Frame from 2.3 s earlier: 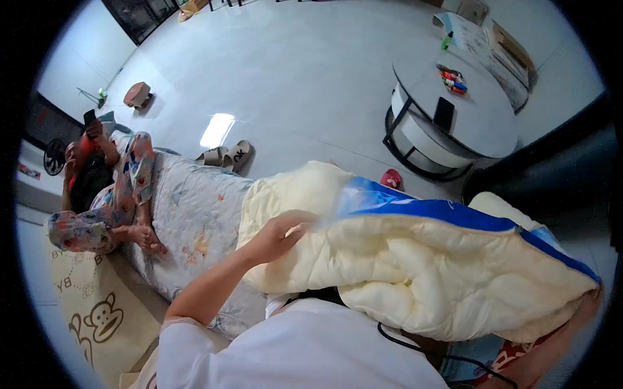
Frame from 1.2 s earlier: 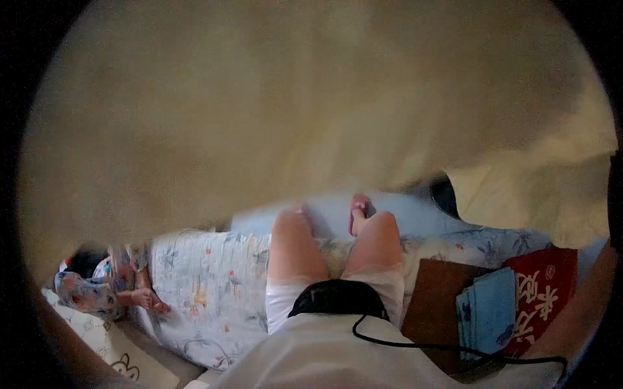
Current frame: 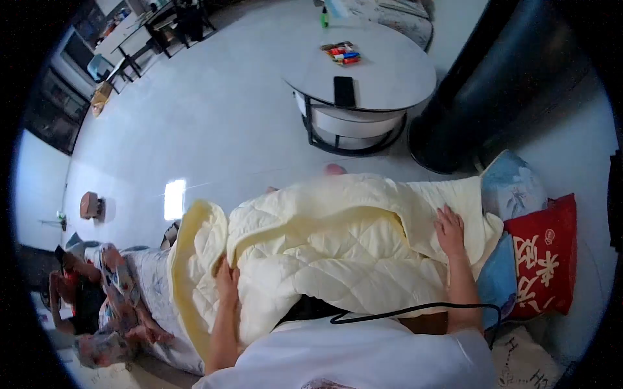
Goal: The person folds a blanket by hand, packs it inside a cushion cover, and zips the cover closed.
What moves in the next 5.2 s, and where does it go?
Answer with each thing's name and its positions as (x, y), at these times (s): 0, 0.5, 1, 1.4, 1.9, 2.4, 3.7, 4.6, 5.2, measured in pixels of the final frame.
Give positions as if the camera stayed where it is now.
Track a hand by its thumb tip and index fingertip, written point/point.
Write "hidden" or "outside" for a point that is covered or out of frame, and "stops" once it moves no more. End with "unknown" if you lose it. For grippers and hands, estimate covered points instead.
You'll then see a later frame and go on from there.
cream quilted blanket with attached blue cushion cover: (331, 248) (357, 234) (362, 240) (354, 235) (367, 256) (342, 235) (312, 256) (268, 250) (268, 255)
left hand: (234, 269)/(225, 255) (233, 257)/(234, 247) (289, 241)/(295, 222) (293, 237)/(297, 228) (304, 285)/(312, 283) (232, 295)/(226, 278) (216, 246)/(208, 237) (137, 254)/(139, 261) (219, 332)/(230, 335)
right hand: (439, 224)/(442, 209) (501, 221)/(499, 222) (451, 276)/(433, 268) (476, 271)/(469, 254) (543, 207)/(551, 189) (469, 228)/(488, 228) (414, 226)/(409, 211) (296, 286)/(274, 277) (288, 269)/(264, 261)

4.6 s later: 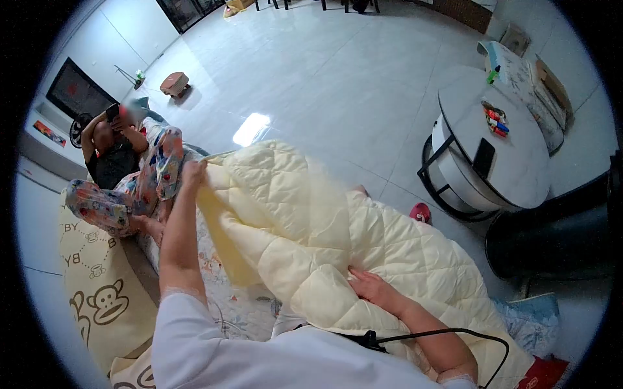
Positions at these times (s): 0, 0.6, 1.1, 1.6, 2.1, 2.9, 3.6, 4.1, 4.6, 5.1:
cream quilted blanket with attached blue cushion cover: (350, 253) (342, 254) (346, 246) (392, 271) (379, 263) (335, 262) (344, 259) (379, 275) (377, 279) (370, 258)
left hand: (206, 161)/(203, 169) (234, 282)/(240, 290) (230, 91)/(237, 84) (271, 189)/(254, 190) (212, 162)/(225, 159) (228, 204)/(219, 199) (228, 229)/(223, 231) (219, 194)/(227, 197) (236, 196)/(227, 197) (205, 151)/(198, 144)
right hand: (356, 301)/(344, 282) (362, 284)/(346, 263) (410, 280)/(403, 261) (461, 276)/(473, 257) (451, 278)/(465, 265) (463, 282)/(469, 271) (458, 286)/(466, 278) (462, 269)/(466, 265) (459, 254)/(458, 254) (467, 235)/(472, 232)

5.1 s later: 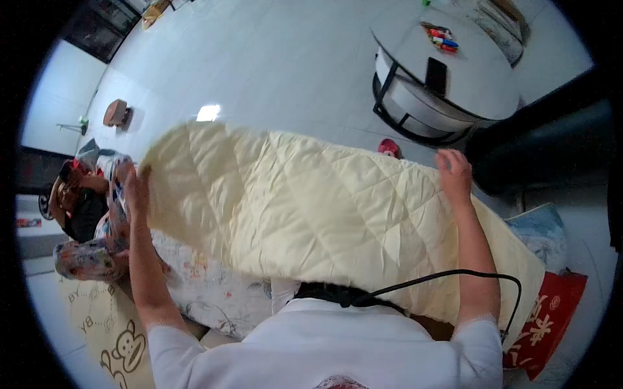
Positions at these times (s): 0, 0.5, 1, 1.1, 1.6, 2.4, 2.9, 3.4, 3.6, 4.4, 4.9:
cream quilted blanket with attached blue cushion cover: (331, 214) (315, 188) (330, 183) (329, 189) (339, 198) (337, 194) (374, 202) (375, 213) (384, 215) (389, 221) (375, 216)
left hand: (144, 167)/(138, 164) (151, 88)/(138, 97) (129, 100)/(114, 108) (127, 104)/(113, 112) (131, 104)/(115, 109) (144, 135)/(144, 143) (326, 227)/(339, 193) (254, 206)/(253, 201) (253, 229)/(240, 207) (338, 268)/(346, 234) (239, 183)/(239, 181)
right hand: (436, 161)/(441, 155) (327, 260)/(313, 234) (328, 266)/(312, 245) (341, 274)/(326, 252) (387, 160)/(389, 150) (368, 148)/(369, 136) (394, 163)/(371, 157) (377, 158)/(366, 156) (397, 151)/(382, 152) (384, 162)/(393, 155) (356, 204)/(359, 178)

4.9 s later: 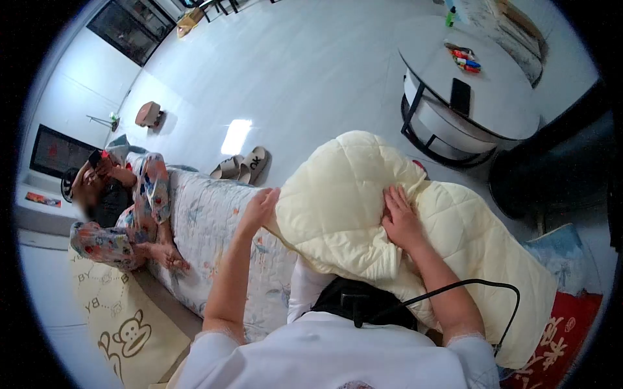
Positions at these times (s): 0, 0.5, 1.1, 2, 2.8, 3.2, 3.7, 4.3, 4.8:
cream quilted blanket with attached blue cushion cover: (399, 229) (392, 227) (433, 244) (443, 238) (419, 232) (416, 228) (430, 239) (418, 231) (415, 229)
left hand: (271, 187)/(270, 186) (246, 221)/(243, 219) (392, 211)/(397, 191) (410, 203)/(417, 204) (424, 230)/(425, 228) (422, 236)/(422, 232) (450, 220)/(459, 206) (426, 211)/(424, 198) (432, 243)/(433, 227)
right hand: (382, 216)/(386, 191) (334, 245)/(335, 211) (475, 283)/(492, 268) (397, 312)/(404, 293) (492, 305)/(494, 298) (440, 216)/(459, 193) (534, 285)/(540, 242) (449, 275)/(454, 237) (501, 258)/(507, 246)

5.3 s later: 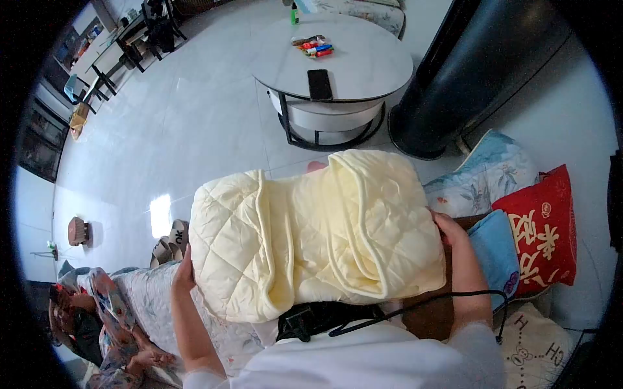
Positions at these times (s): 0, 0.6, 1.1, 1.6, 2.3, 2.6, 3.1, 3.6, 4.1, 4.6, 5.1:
cream quilted blanket with attached blue cushion cover: (313, 233) (282, 184) (254, 194) (251, 216) (234, 211) (233, 214) (238, 229) (318, 229) (309, 223) (317, 225) (317, 222)
left hand: (190, 244)/(207, 244) (203, 149)/(194, 128) (262, 278)/(269, 260) (258, 308)/(248, 301) (219, 274)/(209, 267) (244, 295)/(211, 268) (293, 290)/(297, 269) (293, 267)/(281, 235) (320, 270)/(317, 248) outside outside
right hand: (427, 208)/(422, 215) (364, 138)/(360, 133) (285, 271)/(283, 260) (331, 232)/(324, 224) (283, 271)/(275, 257) (268, 294)/(260, 270) (311, 256)/(304, 248) (408, 247)/(402, 240) (289, 163)/(288, 150) (305, 164)/(306, 158) (305, 163)/(305, 157)

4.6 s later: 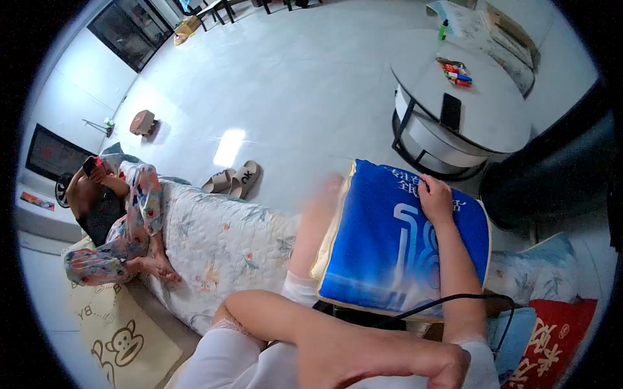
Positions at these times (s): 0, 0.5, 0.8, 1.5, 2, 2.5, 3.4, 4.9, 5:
cream quilted blanket with attached blue cushion cover: (401, 241) (402, 239) (404, 240) (397, 238) (397, 239) (398, 244) (421, 246) (414, 251) (412, 255)
left hand: outside outside outside (304, 263)/(296, 251) (297, 302)/(299, 294) (330, 185)/(337, 181) (372, 170)/(373, 160) (354, 201)/(351, 190) (355, 201)/(356, 187)
right hand: (421, 183)/(422, 177) (421, 182)/(422, 176) (422, 182)/(423, 177) (424, 182)/(425, 175) (424, 181)/(424, 176) (421, 186)/(422, 175) (397, 121)/(394, 115) (490, 215)/(482, 212) (493, 223)/(479, 217)

